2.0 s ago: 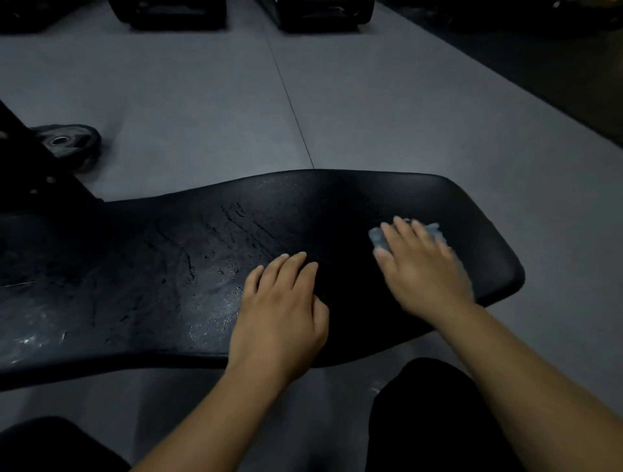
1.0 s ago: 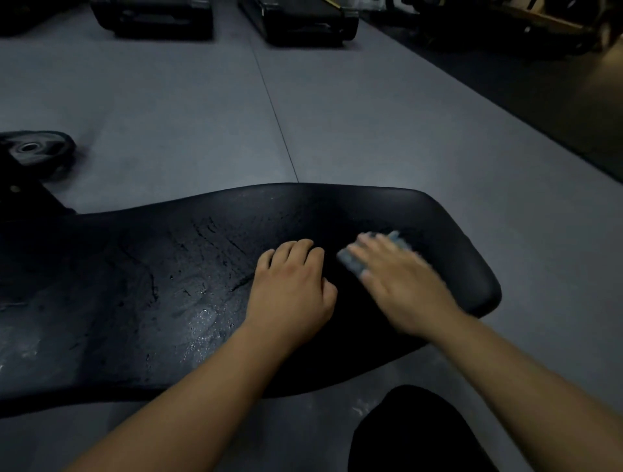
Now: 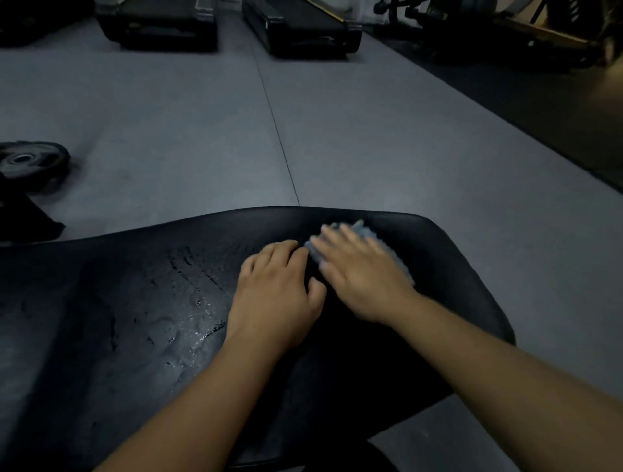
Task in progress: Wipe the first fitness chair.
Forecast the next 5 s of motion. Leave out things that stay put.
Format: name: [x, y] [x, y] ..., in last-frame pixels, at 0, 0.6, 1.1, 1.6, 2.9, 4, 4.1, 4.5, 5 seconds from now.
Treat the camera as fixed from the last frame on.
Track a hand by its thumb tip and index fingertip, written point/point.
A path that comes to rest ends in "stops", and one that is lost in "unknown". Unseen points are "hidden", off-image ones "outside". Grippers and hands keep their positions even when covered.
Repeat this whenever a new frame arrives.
small blue-gray cleaning cloth: [356, 251] [420, 244] [458, 291] [416, 270] [412, 225] [498, 335] [463, 354] [372, 388] [397, 325]
left hand: [313, 280]/[305, 254] [315, 277]/[303, 249] [313, 279]/[303, 251] [317, 283]/[304, 252] [370, 279]/[363, 260] [369, 280]/[363, 265] [369, 280]/[364, 264] [312, 337]/[327, 311] [280, 334]/[294, 304]
right hand: [325, 257]/[315, 230] [396, 242]/[387, 219] [418, 290]/[416, 261] [383, 274]/[373, 244] [400, 215]/[394, 205] [484, 343]/[465, 314] [430, 357]/[414, 325] [320, 427]/[313, 378] [361, 335]/[350, 300]

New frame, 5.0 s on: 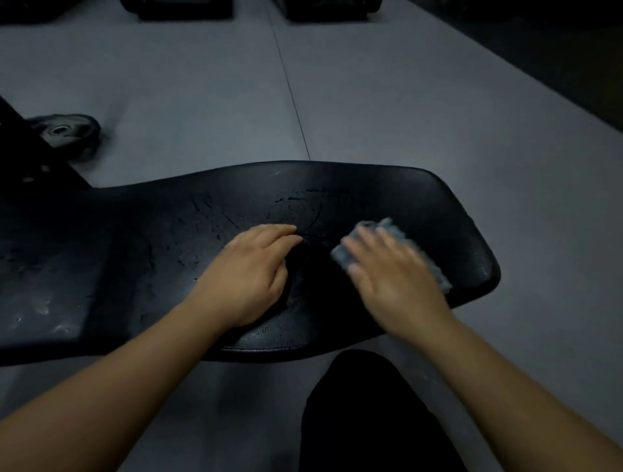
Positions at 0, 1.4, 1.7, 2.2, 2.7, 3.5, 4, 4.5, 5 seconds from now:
small blue-gray cleaning cloth: [386, 256] [300, 201] [328, 182] [285, 191] [305, 297] [266, 288] [283, 212] [254, 189] [196, 217]
left hand: [282, 260]/[296, 240] [239, 243]/[242, 209] [224, 246]/[230, 212] [223, 246]/[226, 212] [222, 249]/[225, 220] [182, 276]/[193, 241] [164, 272]/[189, 232] [141, 265]/[160, 227] [129, 255]/[138, 223]
right hand: [352, 262]/[346, 238] [262, 208]/[258, 186] [298, 176]/[299, 155] [254, 197]/[249, 175] [277, 333]/[257, 297] [233, 314]/[225, 275] [246, 216]/[253, 189] [214, 190]/[220, 169] [151, 235]/[153, 209]

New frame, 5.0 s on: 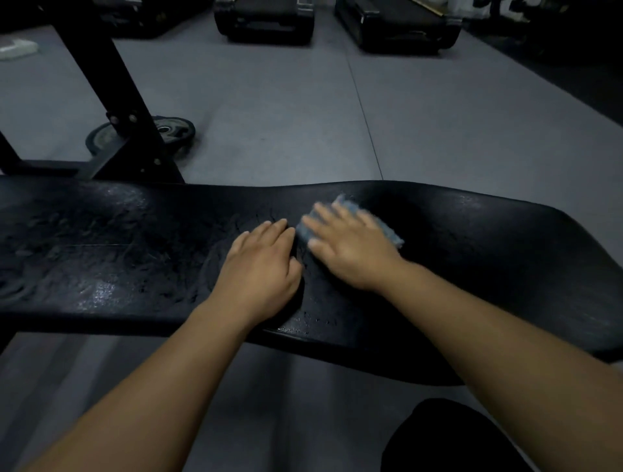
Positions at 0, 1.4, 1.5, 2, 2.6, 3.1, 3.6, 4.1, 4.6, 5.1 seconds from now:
small blue-gray cleaning cloth: [347, 226] [354, 245] [326, 240] [271, 240] [300, 270] [303, 226] [291, 211] [244, 279] [209, 281] [237, 218]
left hand: [293, 252]/[292, 223] [251, 266]/[251, 234] [244, 265]/[246, 233] [237, 267]/[243, 249] [239, 263]/[246, 228] [219, 255]/[226, 221] [210, 253]/[216, 224] [187, 255]/[191, 226] [145, 258]/[147, 225] [142, 260]/[145, 225]
right hand: [309, 237]/[303, 212] [319, 250]/[318, 224] [274, 255]/[288, 219] [285, 223]/[275, 226] [263, 279]/[269, 241] [275, 226]/[275, 200] [255, 213]/[260, 188] [201, 296]/[206, 253] [175, 306]/[175, 265] [204, 221]/[211, 195]

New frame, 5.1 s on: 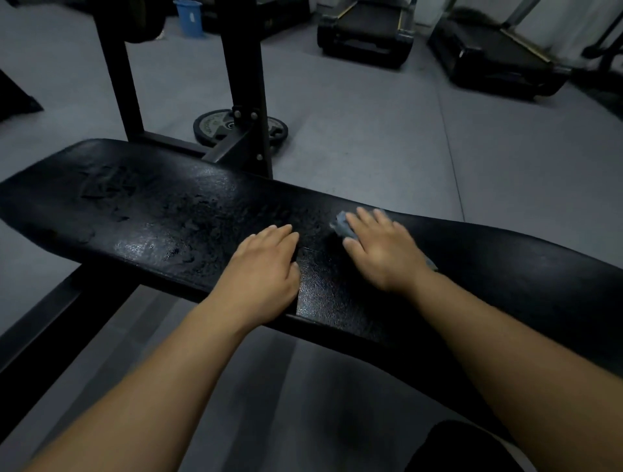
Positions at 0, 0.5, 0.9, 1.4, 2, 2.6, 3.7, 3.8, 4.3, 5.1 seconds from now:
small blue-gray cleaning cloth: [374, 238] [359, 229] [343, 216] [302, 239] [312, 216] [260, 246] [240, 215] [261, 199] [251, 193] [201, 190]
left hand: [295, 259]/[296, 226] [291, 248]/[286, 216] [287, 248]/[277, 213] [252, 234]/[249, 210] [226, 232]/[228, 203] [205, 234]/[211, 198] [187, 220]/[184, 200] [181, 218]/[179, 197] [165, 219]/[165, 197] [146, 202]/[148, 180]
right hand: [347, 234]/[349, 209] [323, 225]/[333, 199] [315, 217]/[316, 193] [274, 262]/[265, 229] [285, 221]/[281, 197] [235, 272]/[219, 240] [215, 235]/[202, 207] [234, 208]/[228, 185] [217, 192]/[223, 169] [166, 201]/[164, 177]

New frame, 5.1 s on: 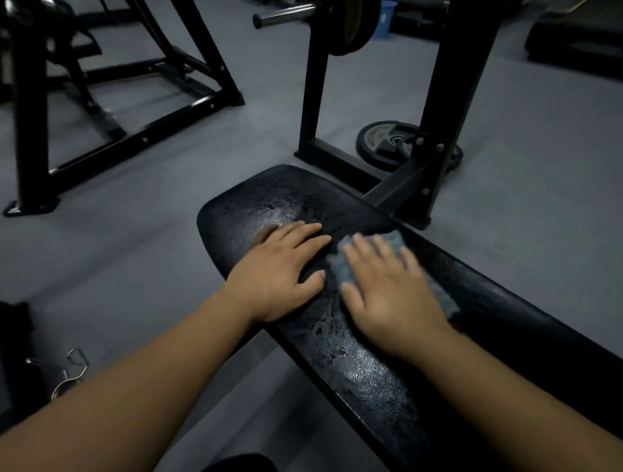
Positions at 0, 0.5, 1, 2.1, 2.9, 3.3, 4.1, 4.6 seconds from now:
small blue-gray cleaning cloth: [386, 272] [401, 298] [389, 247] [372, 240] [328, 232] [323, 237] [299, 220] [314, 196]
left hand: [324, 271]/[328, 235] [314, 263]/[328, 235] [308, 244]/[322, 221] [282, 230]/[292, 207] [266, 229]/[287, 209] [266, 225]/[282, 204] [246, 216]/[254, 197] [244, 214]/[255, 195]
right hand: [346, 281]/[346, 239] [369, 324]/[356, 277] [350, 246]/[356, 213] [332, 239]/[339, 208] [293, 242]/[293, 210] [291, 251]/[285, 219] [271, 239]/[263, 210] [286, 201]/[288, 177]

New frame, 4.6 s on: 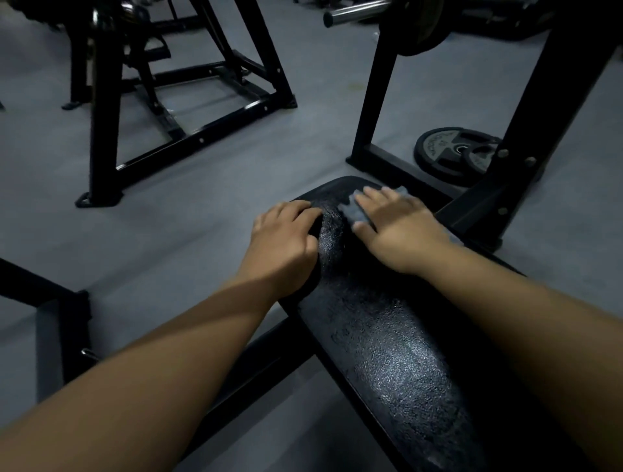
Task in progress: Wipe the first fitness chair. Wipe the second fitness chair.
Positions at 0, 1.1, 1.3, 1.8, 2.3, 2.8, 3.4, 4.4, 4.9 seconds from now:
small blue-gray cleaning cloth: [387, 216] [382, 281] [388, 375] outside [483, 427] hidden hidden hidden hidden
left hand: [309, 234]/[318, 210] [282, 270]/[294, 251] [325, 301]/[332, 269] [415, 412]/[414, 347] [417, 434]/[398, 355] unknown
right hand: [355, 220]/[357, 191] [341, 292]/[335, 250] [358, 415]/[337, 336] outside/[432, 401] [487, 417]/[472, 407] unknown

